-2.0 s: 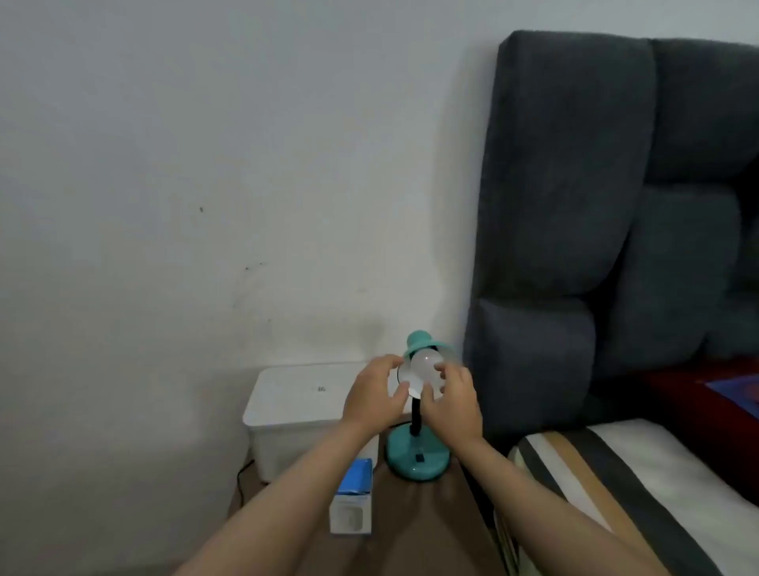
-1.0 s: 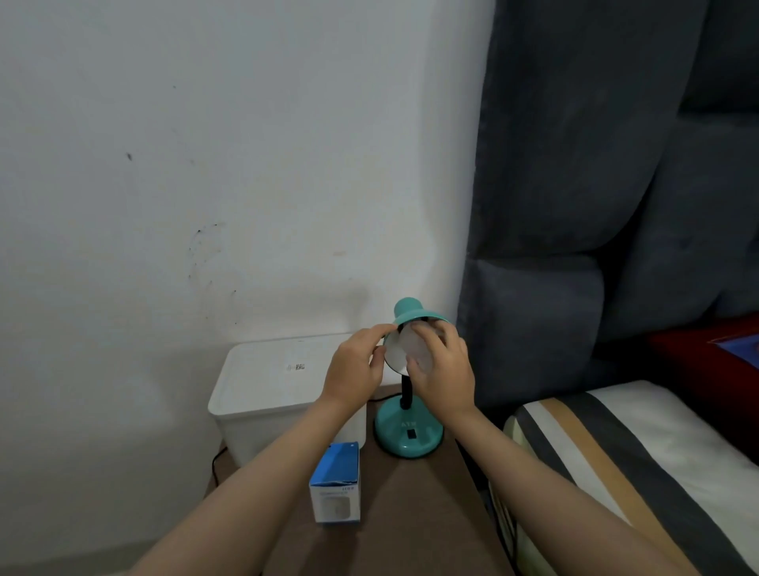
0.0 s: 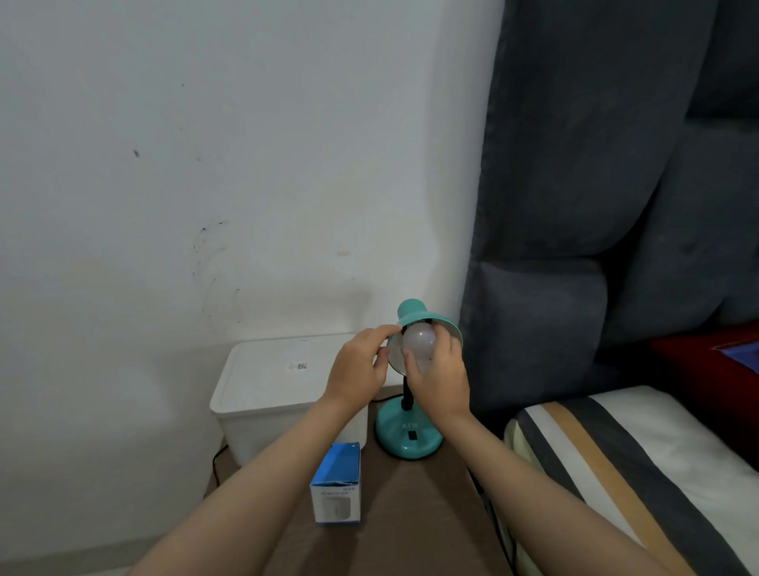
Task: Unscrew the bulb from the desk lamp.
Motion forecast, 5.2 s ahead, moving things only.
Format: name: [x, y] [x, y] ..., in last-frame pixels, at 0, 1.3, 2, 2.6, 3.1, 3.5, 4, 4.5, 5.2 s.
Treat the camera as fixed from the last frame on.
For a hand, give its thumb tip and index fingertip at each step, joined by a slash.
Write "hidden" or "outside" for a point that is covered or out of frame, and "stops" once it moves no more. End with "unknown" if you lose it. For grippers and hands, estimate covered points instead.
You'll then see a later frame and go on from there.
right hand: [407, 350]/[432, 327] [413, 358]/[428, 322] [421, 371]/[408, 336] [420, 364]/[407, 329] [409, 357]/[429, 323] [425, 368]/[405, 337] [414, 358]/[433, 327] [416, 360]/[417, 326] [413, 355]/[436, 322]

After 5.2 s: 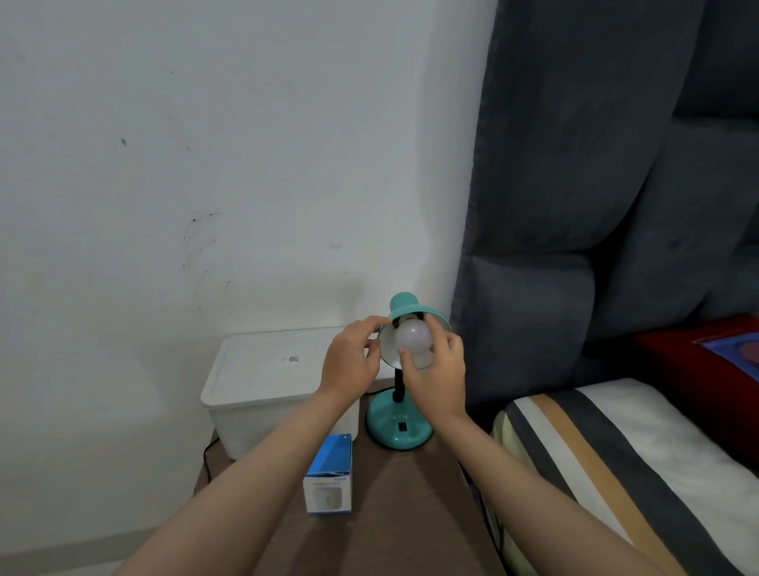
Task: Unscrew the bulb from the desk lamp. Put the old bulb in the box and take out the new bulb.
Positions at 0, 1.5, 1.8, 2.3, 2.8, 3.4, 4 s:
white light bulb: [413, 336] [426, 354] [417, 414] [378, 478] [375, 473] [366, 483] [355, 494]
left hand: [374, 341]/[390, 322] [376, 347]/[387, 322] [356, 418]/[358, 398] [334, 465]/[327, 442] [335, 470]/[327, 447] [332, 470]/[314, 445] [328, 477]/[309, 441]
right hand: [404, 347]/[427, 315] [421, 375]/[427, 342] [411, 432]/[427, 397] [378, 486]/[392, 463] [383, 473]/[397, 450] [351, 469]/[347, 450] [353, 448]/[349, 412]

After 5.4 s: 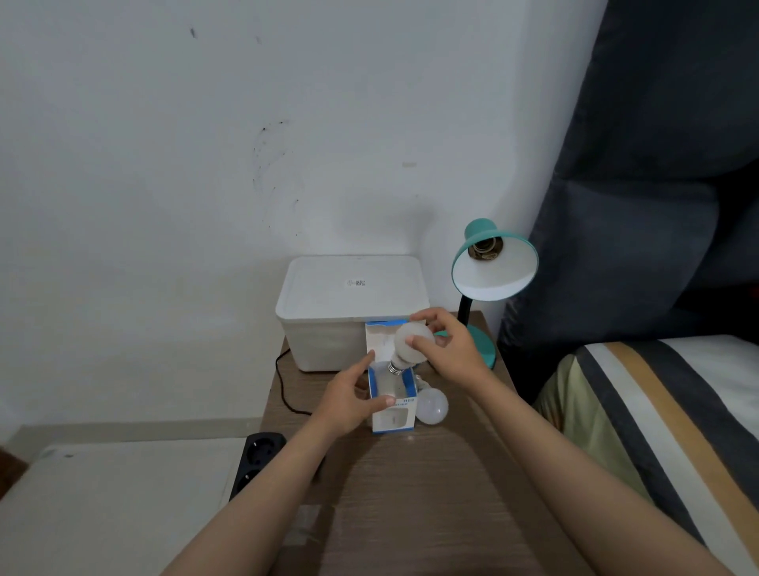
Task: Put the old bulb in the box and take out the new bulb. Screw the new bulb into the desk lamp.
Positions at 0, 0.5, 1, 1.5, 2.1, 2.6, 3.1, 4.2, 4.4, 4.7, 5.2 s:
white light bulb: [412, 344] [452, 379] hidden hidden [442, 382] [454, 305] [512, 275] [491, 267] [492, 270] [495, 265] [490, 264]
left hand: [394, 398]/[371, 349] [394, 396]/[368, 359] [391, 395]/[378, 367] [389, 391]/[377, 368] [342, 359]/[334, 342] [394, 307]/[389, 282] [462, 255]/[474, 233] [452, 259]/[468, 244] stops
right hand: [409, 338]/[411, 320] [425, 338]/[427, 341] [408, 383]/[409, 372] [410, 385]/[411, 381] [412, 351]/[406, 349] [446, 302]/[452, 272] [485, 293]/[515, 251] [477, 287]/[494, 256] [471, 283]/[506, 269] [475, 271]/[505, 253] [472, 264]/[511, 264]

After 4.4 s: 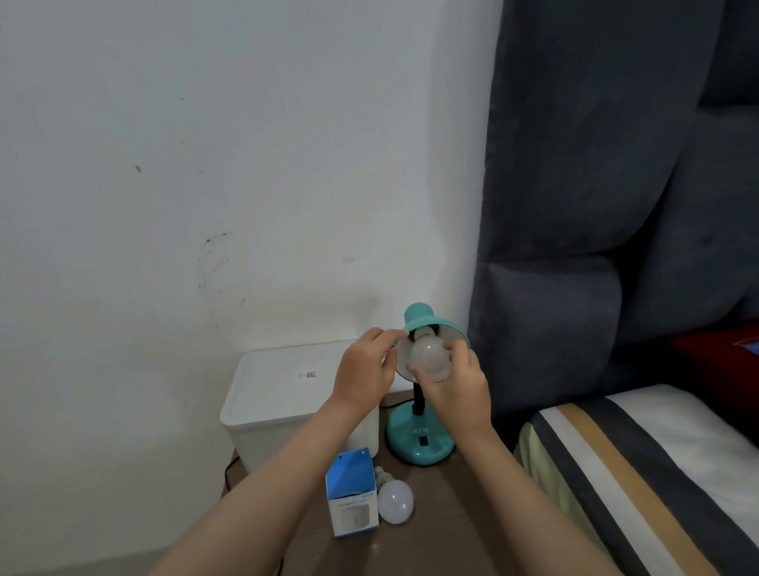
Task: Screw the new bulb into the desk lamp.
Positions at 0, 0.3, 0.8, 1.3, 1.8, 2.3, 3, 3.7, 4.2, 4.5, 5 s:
right hand: [412, 369]/[442, 351] [413, 358]/[440, 337] [408, 352]/[446, 347] [414, 362]/[442, 345] [422, 371]/[432, 342] [414, 366]/[444, 345] [418, 377]/[439, 336] [424, 376]/[427, 338] [426, 382]/[432, 339] [414, 372]/[451, 346] [416, 381]/[436, 345]

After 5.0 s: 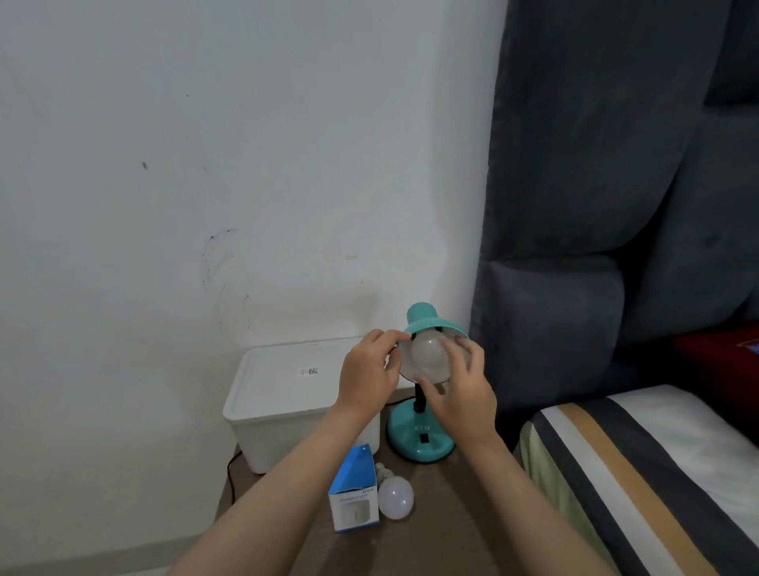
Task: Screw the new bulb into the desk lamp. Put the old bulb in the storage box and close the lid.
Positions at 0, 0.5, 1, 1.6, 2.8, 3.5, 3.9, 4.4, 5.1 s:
white storage box lid: [306, 375] [306, 375] [306, 375] [306, 375] [306, 375] [302, 375] [298, 353] [342, 571] outside
left hand: [395, 350]/[410, 336] [395, 350]/[409, 335] [396, 350]/[410, 336] [397, 349]/[409, 337] [380, 381]/[370, 343] [286, 408]/[240, 389] [277, 393]/[230, 364] outside outside
right hand: [417, 378]/[438, 342] [419, 379]/[431, 339] [420, 373]/[435, 339] [421, 375]/[420, 338] [395, 382]/[407, 356] [317, 408]/[360, 365] [312, 396]/[362, 341] outside/[435, 531] outside

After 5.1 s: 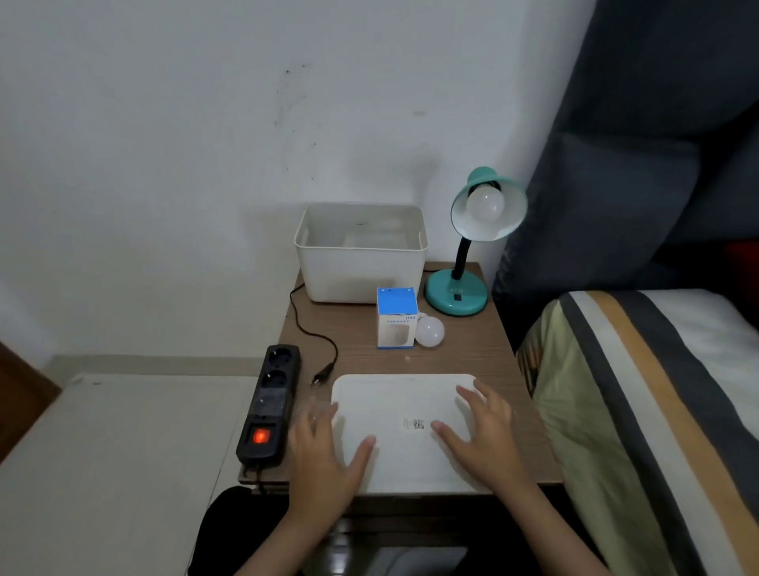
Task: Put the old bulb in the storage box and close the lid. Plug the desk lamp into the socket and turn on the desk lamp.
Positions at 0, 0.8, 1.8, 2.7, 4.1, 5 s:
white light bulb: [428, 330] [437, 321] [378, 219] [382, 227] hidden hidden
white storage box lid: [410, 431] [402, 378] [402, 378] [411, 430] [362, 215] [360, 220]
left hand: [372, 439]/[339, 408] [337, 241]/[295, 228] [336, 241]/[298, 229] [359, 438]/[331, 441] [328, 224]/[314, 230] [310, 337]/[280, 315]
right hand: [431, 426]/[456, 390] [428, 331]/[439, 316] [381, 226]/[389, 207] [464, 457]/[486, 426] [390, 230]/[406, 221] [334, 338]/[328, 328]

